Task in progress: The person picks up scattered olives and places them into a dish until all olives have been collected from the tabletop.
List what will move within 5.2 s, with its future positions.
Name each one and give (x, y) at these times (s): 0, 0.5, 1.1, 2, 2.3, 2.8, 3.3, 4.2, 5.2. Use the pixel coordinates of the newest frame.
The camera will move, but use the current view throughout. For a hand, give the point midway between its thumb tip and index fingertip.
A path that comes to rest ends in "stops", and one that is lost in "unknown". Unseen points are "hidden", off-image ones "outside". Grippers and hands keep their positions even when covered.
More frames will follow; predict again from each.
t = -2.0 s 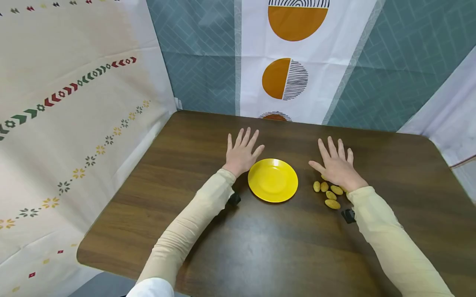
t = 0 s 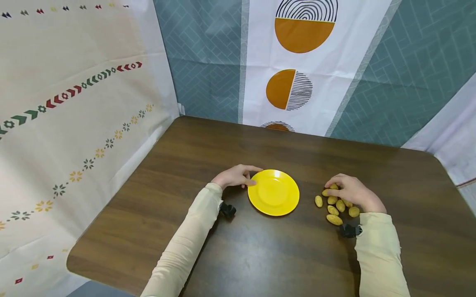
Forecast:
yellow-green olive: (334, 187) (329, 178) (310, 177) (280, 183) (278, 192) (278, 195) (271, 201) stops
right hand: (324, 191) (324, 179) (306, 179) (277, 186) (274, 196) (274, 199) (279, 200) (304, 193) (311, 200)

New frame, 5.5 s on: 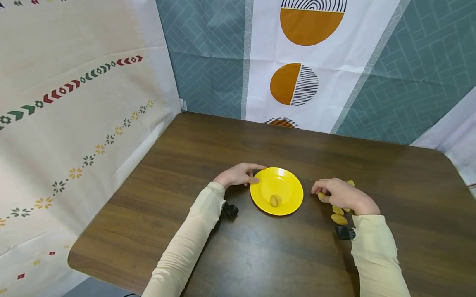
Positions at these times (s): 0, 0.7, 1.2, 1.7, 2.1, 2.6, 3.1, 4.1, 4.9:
yellow-green olive: (322, 196) (318, 177) (321, 168) (319, 165) (317, 164) (310, 167) (301, 171) (285, 180) (278, 190)
right hand: (315, 198) (314, 182) (319, 172) (318, 168) (317, 167) (310, 170) (301, 174) (284, 184) (288, 182)

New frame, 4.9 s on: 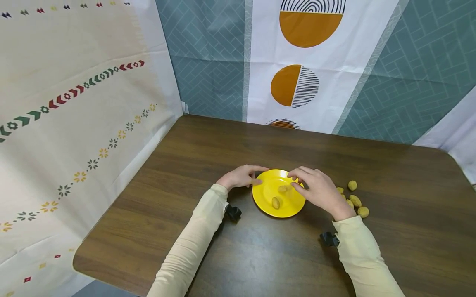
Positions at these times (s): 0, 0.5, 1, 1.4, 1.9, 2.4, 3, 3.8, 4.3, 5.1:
yellow-green olive: (337, 192) (337, 192) (337, 192) (337, 192) (340, 190) (341, 190) (318, 185) (317, 185) (318, 172) (310, 176)
right hand: (289, 183) (294, 183) (312, 179) (326, 192) (332, 200) (332, 196) (328, 190) (314, 188) (315, 175) (306, 178)

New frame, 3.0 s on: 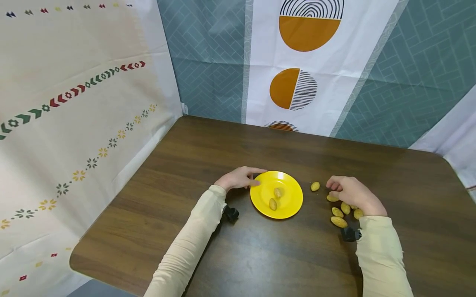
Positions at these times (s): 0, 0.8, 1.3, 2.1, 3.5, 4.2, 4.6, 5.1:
yellow-green olive: (315, 186) (314, 187) (315, 174) (307, 177) (286, 188) stops
right hand: (326, 191) (311, 190) (313, 176) (304, 180) (293, 188) (323, 183) (330, 188) (332, 201)

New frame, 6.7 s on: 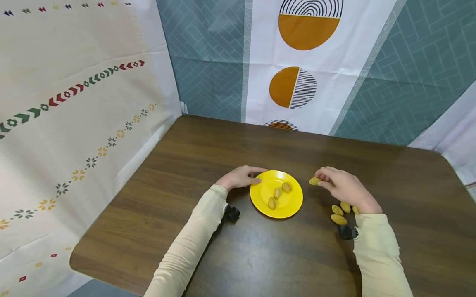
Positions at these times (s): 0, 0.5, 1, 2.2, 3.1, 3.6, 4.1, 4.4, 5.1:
yellow-green olive: (315, 181) (293, 188) (290, 189) (285, 200) stops
yellow-green olive: (353, 201) (353, 201) (353, 201) hidden hidden hidden (351, 201) (350, 201) (341, 182)
right hand: (316, 184) (294, 190) (291, 190) (305, 187) (336, 201) (339, 202) (337, 204) (337, 204) (335, 184)

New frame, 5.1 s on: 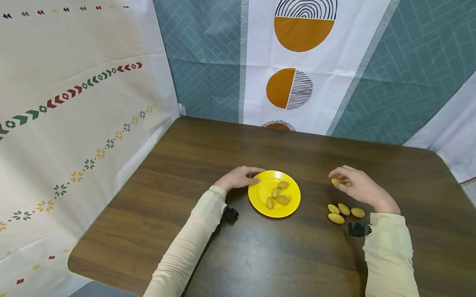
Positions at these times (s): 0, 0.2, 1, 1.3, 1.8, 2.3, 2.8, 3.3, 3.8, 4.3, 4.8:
yellow-green olive: (337, 181) (337, 173) (332, 173) (328, 171) (318, 172) (297, 174) (293, 179) (290, 185) (286, 195) stops
right hand: (331, 183) (333, 176) (327, 175) (324, 174) (315, 175) (293, 179) (288, 184) (288, 186) (297, 184) (324, 182) (334, 186)

